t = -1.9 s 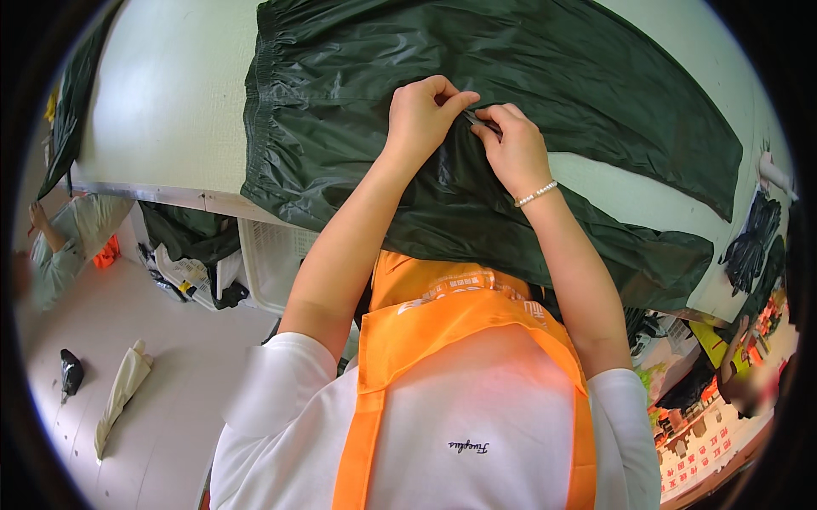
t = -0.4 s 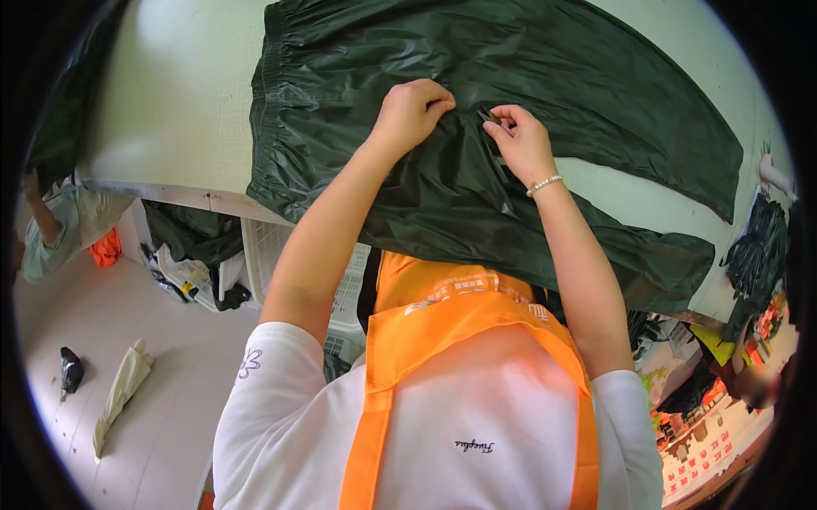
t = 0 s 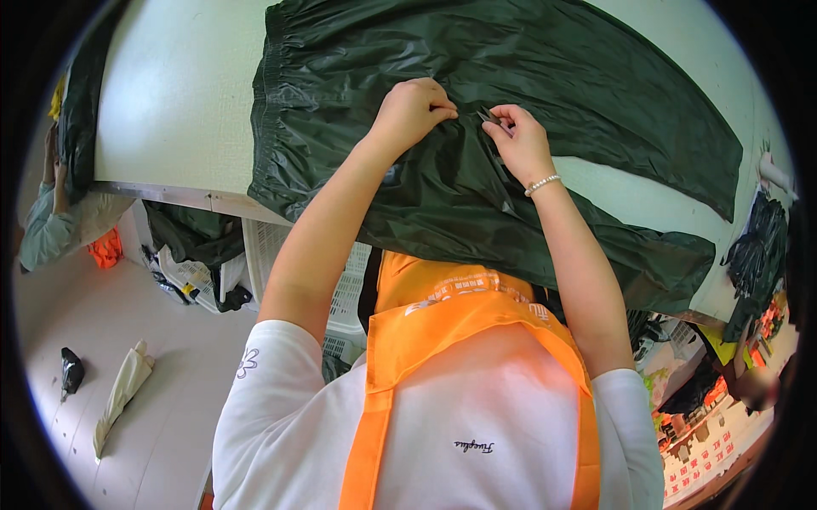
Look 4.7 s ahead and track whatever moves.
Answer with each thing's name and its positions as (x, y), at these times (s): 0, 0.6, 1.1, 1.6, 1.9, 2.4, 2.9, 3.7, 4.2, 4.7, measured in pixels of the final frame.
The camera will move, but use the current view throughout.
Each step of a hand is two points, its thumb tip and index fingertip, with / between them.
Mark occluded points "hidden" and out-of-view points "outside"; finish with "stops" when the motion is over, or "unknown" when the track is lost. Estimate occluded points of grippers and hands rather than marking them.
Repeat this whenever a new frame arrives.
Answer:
dark green rain pants: (511, 99) (511, 97) (505, 95) (504, 94) (503, 92) (477, 120) (477, 120) (472, 181) (555, 239) (548, 218)
pink thread snips: (495, 120) (494, 121) (462, 109) (456, 112) (454, 110) (516, 118) (577, 171) (710, 293) hidden hidden
left hand: (451, 113)/(449, 105) (437, 93)/(433, 90) (438, 91)/(436, 89) (436, 90)/(434, 89) (437, 90)/(436, 90) (330, 201)/(333, 206) (362, 247)/(368, 244) (289, 210)/(295, 215) (260, 227)/(269, 206) (234, 215)/(245, 192)
right hand: (485, 127)/(494, 116) (485, 126)/(494, 114) (452, 113)/(458, 104) (448, 116)/(452, 107) (447, 114)/(450, 106) (502, 122)/(507, 110) (566, 169)/(572, 155) (702, 281)/(705, 282) (737, 306)/(729, 294) (719, 333)/(712, 321)

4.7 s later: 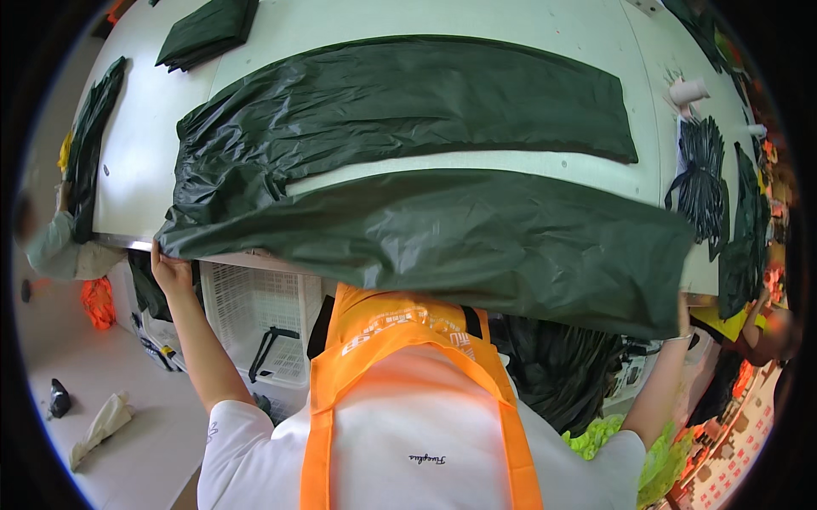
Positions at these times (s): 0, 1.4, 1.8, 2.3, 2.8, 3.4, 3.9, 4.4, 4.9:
dark green rain pants: (364, 223) (440, 104) (451, 97) (383, 130) (391, 164) (331, 162) (328, 141) (319, 139) (333, 150)
left hand: (156, 243)/(163, 230) (281, 162)/(272, 139) (254, 189)/(249, 165) (241, 189)/(232, 166) (232, 218)/(214, 197) (195, 135)/(199, 143) (174, 142)/(188, 148) (199, 115)/(187, 102) (311, 176)/(321, 135)
right hand: (676, 290)/(660, 282) (619, 120)/(623, 121) (676, 118)/(666, 106) (608, 191)/(607, 198) (624, 181)/(641, 178) (375, 90)/(387, 99) (371, 83)/(381, 72) (310, 173)/(308, 149) (289, 90)/(311, 93)

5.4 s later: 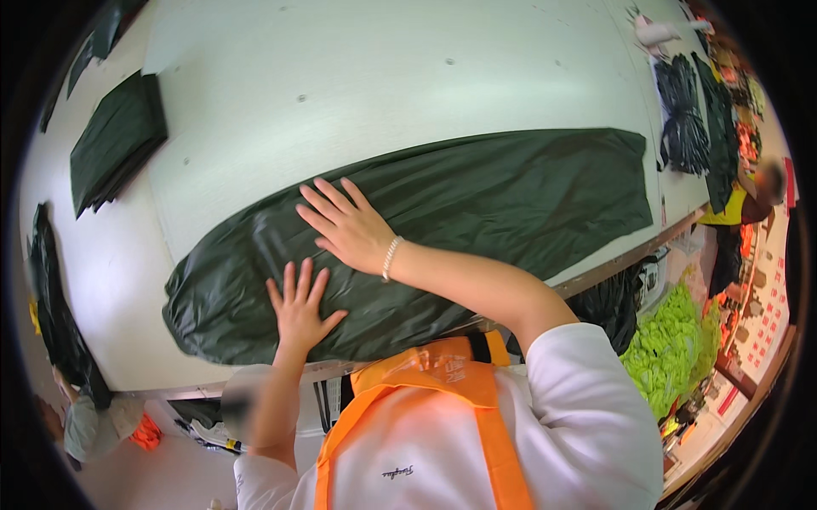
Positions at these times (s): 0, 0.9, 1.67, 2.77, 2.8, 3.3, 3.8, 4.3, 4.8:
dark green rain pants: (408, 236) (468, 217) (383, 221) (390, 267) (391, 268) (395, 278) (420, 267) (482, 240) (448, 252)
pink thread snips: (663, 210) (663, 210) (663, 210) (663, 210) (663, 210) (663, 210) (663, 210) (663, 210) (651, 152)
left hand: (342, 310)/(323, 270) (285, 370)/(259, 334) (235, 327)/(241, 312) (258, 325)/(251, 326) (256, 323)/(247, 321) (378, 257)/(362, 231) (378, 239)/(366, 230) (345, 242)/(344, 241) (358, 229)/(355, 230)
right hand: (320, 237)/(304, 203) (604, 196)/(597, 172) (517, 235)/(505, 215) (510, 189)/(506, 177) (486, 204)/(483, 189) (396, 234)/(397, 232) (376, 224)/(379, 221) (658, 174)/(661, 168) (645, 161)/(647, 156)

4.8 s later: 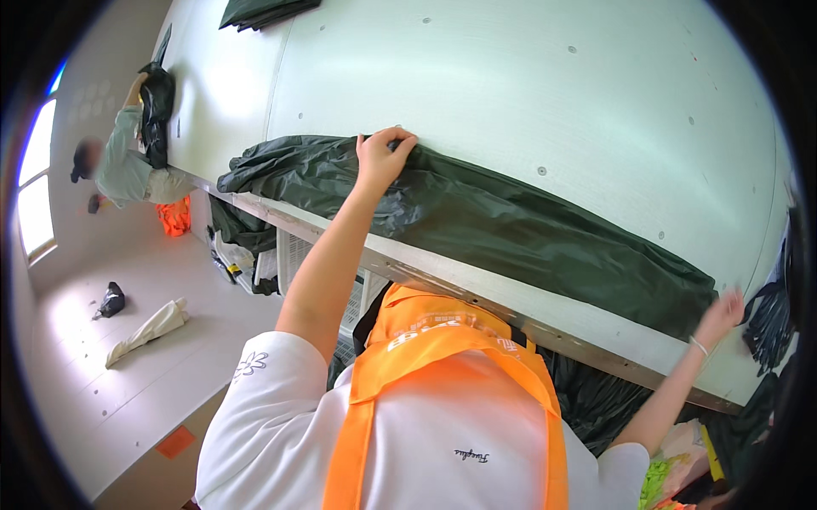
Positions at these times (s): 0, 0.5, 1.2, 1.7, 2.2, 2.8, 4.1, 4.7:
dark green rain pants: (479, 214) (425, 196) (384, 183) (409, 183) (449, 202) (497, 216) (404, 241) (381, 151)
pink thread snips: (737, 292) (436, 149) (519, 105) (627, 121) stops
left hand: (411, 139)/(409, 139) (419, 140)/(417, 138) (373, 218)/(363, 222) (240, 183)/(218, 183) (251, 158)/(237, 160) (357, 185)/(346, 149) (271, 133)/(329, 129) (224, 138)/(241, 136)
right hand: (726, 297)/(732, 295) (438, 154)/(449, 151) (520, 114)/(529, 108) (452, 217)/(445, 183) (451, 237)/(447, 203) (637, 265)/(666, 249) (424, 108)/(449, 64) (376, 198)/(383, 184)

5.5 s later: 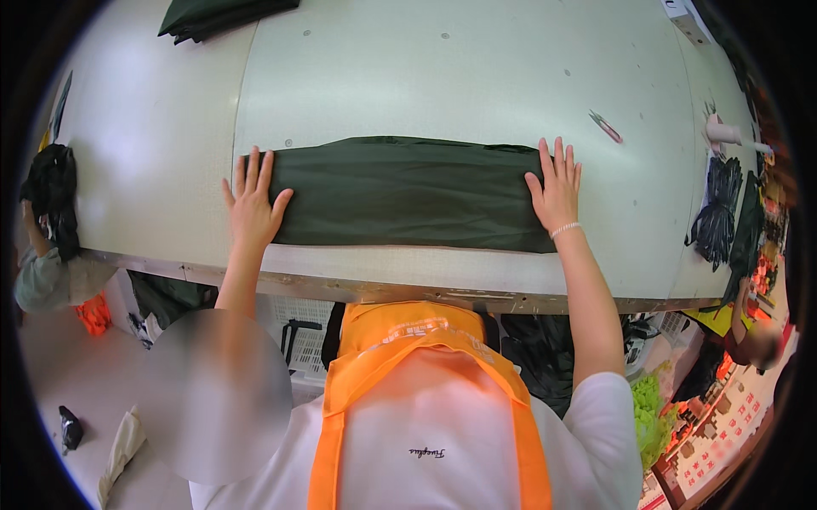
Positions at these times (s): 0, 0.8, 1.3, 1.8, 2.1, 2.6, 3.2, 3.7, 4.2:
dark green rain pants: (402, 194) (417, 203) (392, 150) (435, 168) (448, 161) (461, 141) outside outside outside
left hand: (288, 185)/(267, 151) (434, 198)/(431, 165) (400, 228)/(384, 225) (438, 229)/(420, 212) (426, 152)/(412, 114) (332, 121)/(317, 104) (201, 181)/(185, 177) (204, 186)/(186, 181) (194, 176)/(178, 177)
right hand: (528, 175)/(539, 145) (532, 216)/(525, 206) (403, 67)/(402, 76) (509, 172)/(518, 159) (472, 173)/(486, 135) (457, 202)/(449, 152) unknown

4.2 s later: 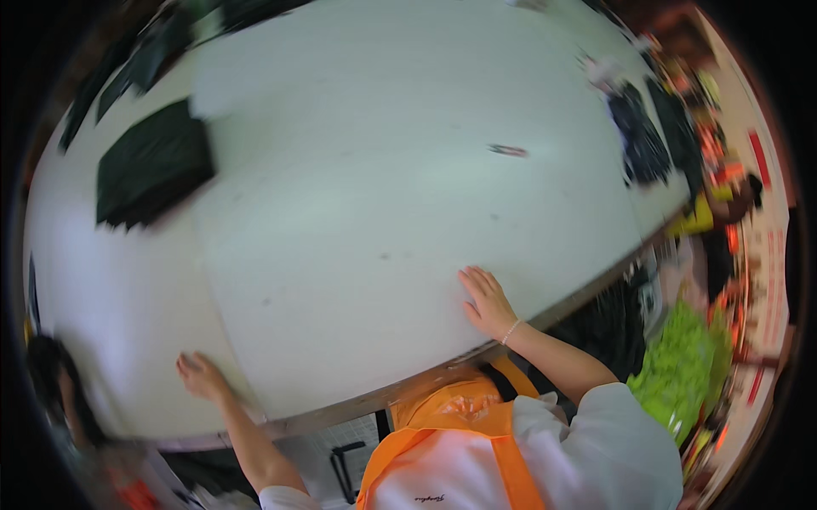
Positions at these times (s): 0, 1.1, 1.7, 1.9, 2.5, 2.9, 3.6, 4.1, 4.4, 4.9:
dark green rain pants: hidden (629, 307) (730, 249) (707, 231) (403, 301) (397, 321) (424, 310) (432, 296) (437, 302) (428, 296)
pink thread snips: (508, 150) (508, 150) (508, 150) (508, 150) (508, 150) (508, 150) (508, 150) (503, 150) (524, 221) (488, 282)
left hand: (195, 354)/(181, 359) (558, 284)/(557, 258) (569, 251)/(544, 233) (515, 258)/(510, 239) (282, 398)/(262, 406) (287, 344)/(257, 357) (481, 295)/(475, 289) (428, 256)/(425, 246) (456, 294)/(454, 282) (447, 289)/(443, 285)
right hand: (465, 302)/(459, 273) (662, 311)/(661, 312) (779, 267)/(783, 261) unknown

